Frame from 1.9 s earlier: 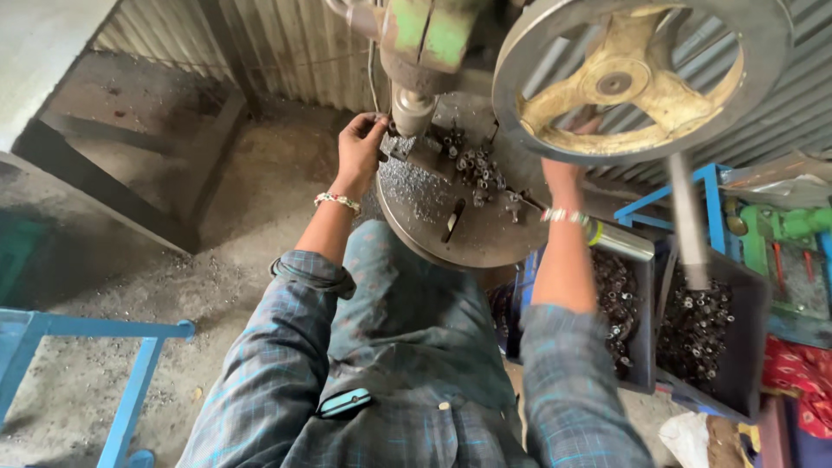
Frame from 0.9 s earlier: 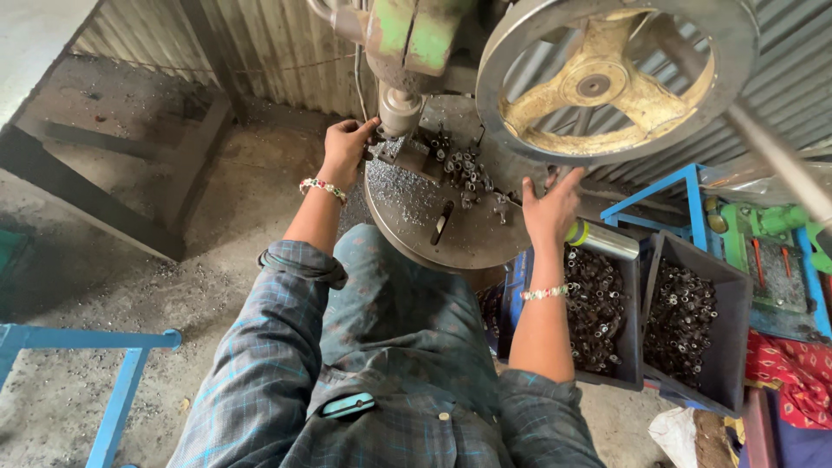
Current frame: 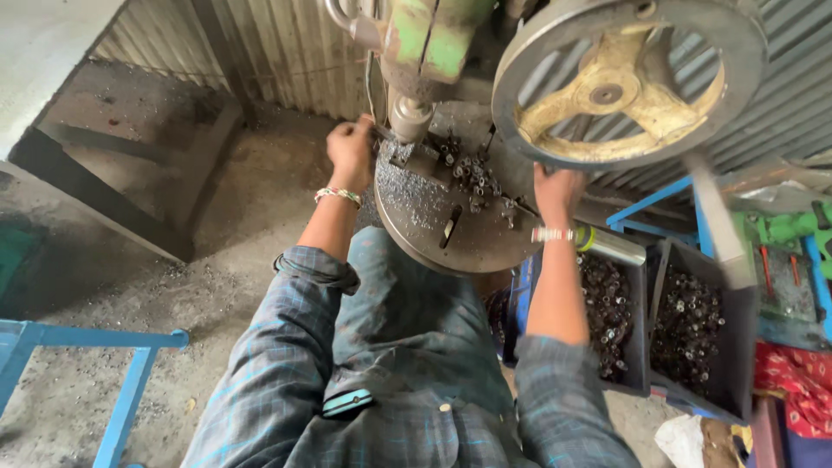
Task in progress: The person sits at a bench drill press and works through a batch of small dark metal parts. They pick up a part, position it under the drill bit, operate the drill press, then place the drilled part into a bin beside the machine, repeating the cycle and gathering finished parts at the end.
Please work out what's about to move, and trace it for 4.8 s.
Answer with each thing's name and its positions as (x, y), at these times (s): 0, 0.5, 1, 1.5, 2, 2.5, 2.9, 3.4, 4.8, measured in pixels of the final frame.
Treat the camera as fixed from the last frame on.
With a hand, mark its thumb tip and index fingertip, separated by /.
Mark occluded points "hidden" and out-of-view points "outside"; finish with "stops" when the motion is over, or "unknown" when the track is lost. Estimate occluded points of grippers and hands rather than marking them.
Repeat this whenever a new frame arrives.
cream spoked handwheel with steel rim: (606, 95) (586, 80) (551, 72) (562, 69) (579, 73) (584, 76) (596, 92) (617, 114) (605, 105)
thin steel feed lever: (584, 142) (587, 134) (560, 164) (570, 152) (577, 143) (579, 147) (579, 132) hidden hidden
handful of small dark metal parts: (374, 133) (359, 212) (459, 184) (439, 211) (364, 158) (373, 152) stops
left hand: (366, 106)/(365, 124) (346, 185)/(355, 195) (480, 200)/(457, 190) (453, 201)/(446, 197) (368, 141)/(365, 140) (377, 126)/(382, 130) (381, 125)/(382, 127) (388, 125)/(388, 130) (384, 127)/(381, 137)
right hand: (531, 148)/(555, 127) (540, 165)/(566, 155) (536, 165)/(561, 163) (538, 165)/(570, 150) (541, 167)/(576, 149) (542, 167)/(571, 156) (541, 145)/(563, 127) (534, 84)/(585, 55) (532, 141)/(570, 117)

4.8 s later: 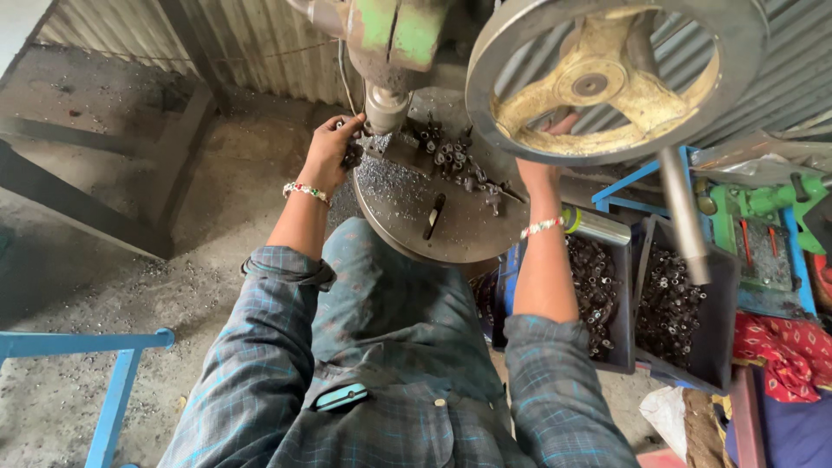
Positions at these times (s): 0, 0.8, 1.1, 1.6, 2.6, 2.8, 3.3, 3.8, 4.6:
cream spoked handwheel with steel rim: (589, 85) (601, 81) (583, 72) (534, 54) (566, 60) (567, 64) (573, 70) (584, 88) (611, 86)
thin steel feed lever: hidden (570, 134) (565, 133) (547, 148) (560, 135) (561, 132) stops
handful of small dark metal parts: (352, 140) (283, 147) (345, 214) (482, 193) (340, 152) (344, 143) stops
left hand: (362, 114)/(359, 123) (263, 111)/(274, 122) (346, 179)/(351, 182) (483, 213)/(481, 212) (342, 125)/(341, 129) (347, 118)/(347, 119) (360, 116)/(361, 124) (356, 118)/(355, 115) (360, 117)/(360, 116)
right hand: (516, 123)/(554, 97) (523, 163)/(560, 151) (522, 164)/(564, 147) (515, 164)/(557, 150) (520, 162)/(559, 149) (520, 162)/(553, 152) (523, 162)/(566, 144) (519, 148)/(552, 130) (516, 125)/(530, 107)

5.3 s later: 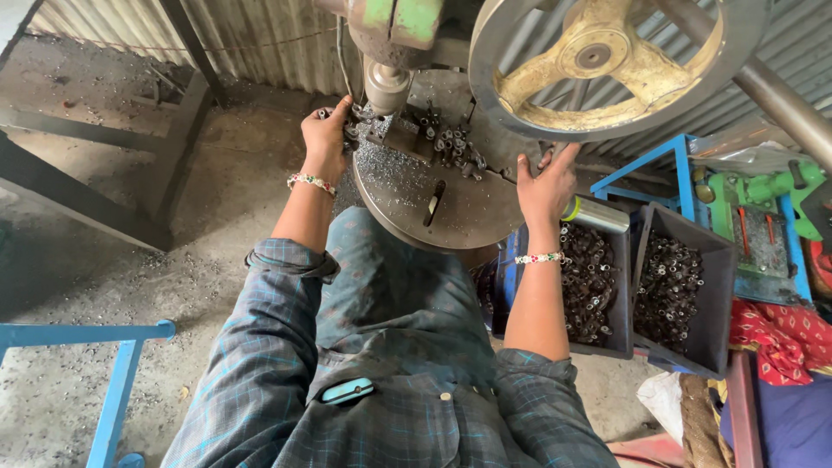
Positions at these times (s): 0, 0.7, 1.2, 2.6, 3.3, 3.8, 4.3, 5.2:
cream spoked handwheel with steel rim: (593, 56) (601, 73) (622, 101) (525, 69) (392, 43) (396, 41) (432, 54) (460, 62)
thin steel feed lever: (569, 120) (562, 115) hidden (552, 137) (533, 130) (538, 117) (534, 137) (545, 122)
handful of small dark metal parts: (346, 126) (353, 124) (357, 127) (495, 197) (436, 281) (510, 127) (495, 152) (447, 211)
left hand: (349, 91)/(341, 107) (363, 98)/(360, 110) (366, 95)/(365, 105) (515, 170)/(512, 160) (450, 252)/(457, 252) (549, 144)/(526, 120) (520, 188)/(507, 155) (469, 233)/(467, 202)
right hand: (521, 158)/(569, 139) (513, 134)/(530, 113) (528, 51)/(576, 20) (522, 163)/(557, 136) (539, 166)/(526, 148) (567, 166)/(555, 140) (555, 148)/(543, 142) (531, 125)/(534, 129)

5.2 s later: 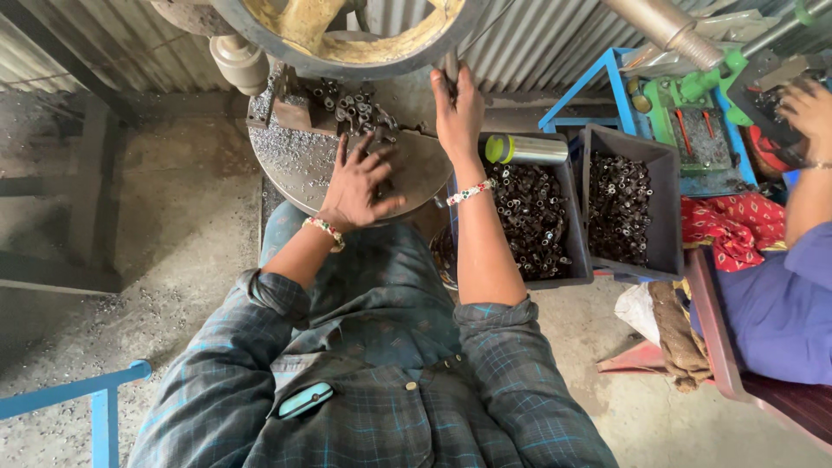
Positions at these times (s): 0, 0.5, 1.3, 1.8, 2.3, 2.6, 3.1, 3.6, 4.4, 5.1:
cream spoked handwheel with steel rim: (345, 20) (363, 20) outside outside (444, 6) (469, 39) (457, 4) (451, 1) (479, 24) outside
thin steel feed lever: (451, 65) (451, 70) (457, 74) (457, 89) (462, 76) (466, 69) (471, 57) stops
few small dark metal parts: hidden (383, 124) (243, 115) (242, 106) (246, 107) (249, 109) (231, 106) (245, 103) (255, 116) (252, 121)
left hand: (404, 198)/(394, 167) (383, 126)/(392, 120) (227, 92)/(228, 91) (228, 81)/(234, 79) (243, 85)/(245, 85) (247, 88)/(247, 88) (212, 83)/(219, 94) (236, 85)/(229, 101) (250, 84)/(253, 99) (219, 94)/(228, 113)
right hand: (437, 71)/(444, 75) (433, 74)/(446, 75) (435, 78)/(452, 66) (434, 87)/(459, 73) (409, 41)/outside (421, 10)/outside (432, 106)/(459, 93) (433, 104)/(459, 93) (421, 38)/outside (437, 110)/(476, 81)

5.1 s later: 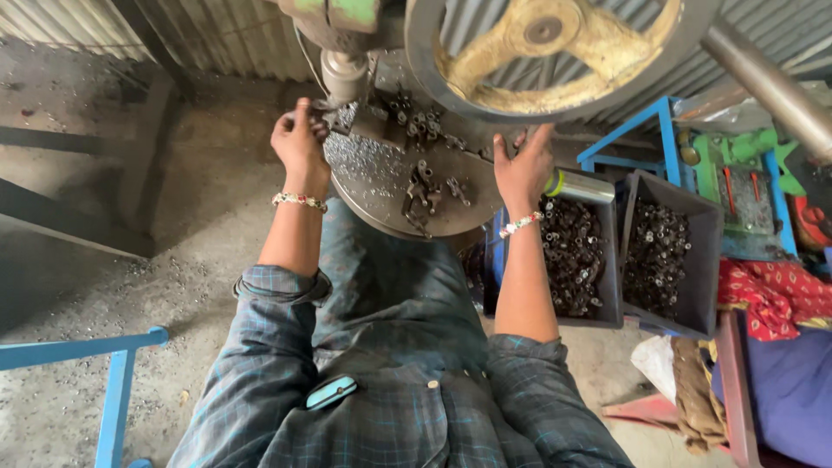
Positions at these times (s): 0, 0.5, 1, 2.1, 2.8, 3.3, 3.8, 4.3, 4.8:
cream spoked handwheel with steel rim: (543, 30) (506, 20) (465, 33) (518, 10) (539, 24) (567, 60) (571, 50) (555, 26) (553, 33)
thin steel feed lever: (541, 91) (525, 119) (522, 111) (536, 96) stops
few small dark metal parts: (318, 120) (390, 185) hidden hidden hidden hidden hidden hidden hidden
few small dark metal parts: hidden hidden (450, 133) (306, 123) (326, 110) (328, 111) (329, 112) (321, 109) (321, 103)
left hand: (294, 90)/(298, 109) (395, 186)/(388, 177) (461, 138)/(464, 133) (306, 106)/(309, 109) (318, 81)/(327, 88) (325, 82)/(332, 95) (316, 97)/(320, 90) (309, 85)/(309, 98) (313, 77)/(310, 86)
right hand: (497, 136)/(540, 115) (493, 134)/(539, 113) (488, 132)/(522, 120) (497, 131)/(530, 119) (500, 131)/(544, 109) (491, 56)/(533, 28) (494, 98)/(530, 68) (498, 134)/(550, 102) (498, 133)/(544, 106)

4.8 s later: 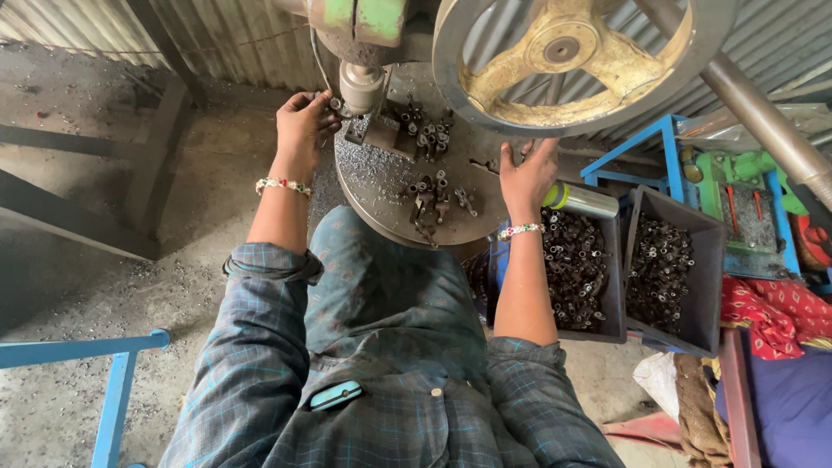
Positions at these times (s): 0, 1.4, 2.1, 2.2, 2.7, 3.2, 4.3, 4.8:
cream spoked handwheel with steel rim: (560, 51) (607, 100) (606, 97) (596, 81) (545, 74) (520, 88) (526, 77) (512, 76)
thin steel feed lever: (546, 110) hidden hidden hidden (548, 133) stops
handful of small dark metal parts: (430, 200) (430, 200) (430, 200) (430, 200) (430, 200) (430, 200) (418, 188) (420, 176)
few small dark metal parts: (333, 113) (335, 126) (342, 129) (339, 124) (372, 171) hidden hidden hidden
left hand: (326, 88)/(322, 96) (344, 103)/(341, 108) (345, 98)/(348, 109) (324, 87)/(330, 99) (385, 164)/(373, 164) (577, 149)/(550, 103) (568, 152)/(561, 133) (564, 154)/(558, 128)
right hand: (505, 146)/(551, 121) (514, 150)/(544, 135) (517, 74)/(558, 45) (512, 97)/(551, 70) (506, 158)/(551, 137) (501, 169)/(547, 137) (391, 200)/(398, 173) (391, 197)/(393, 166)

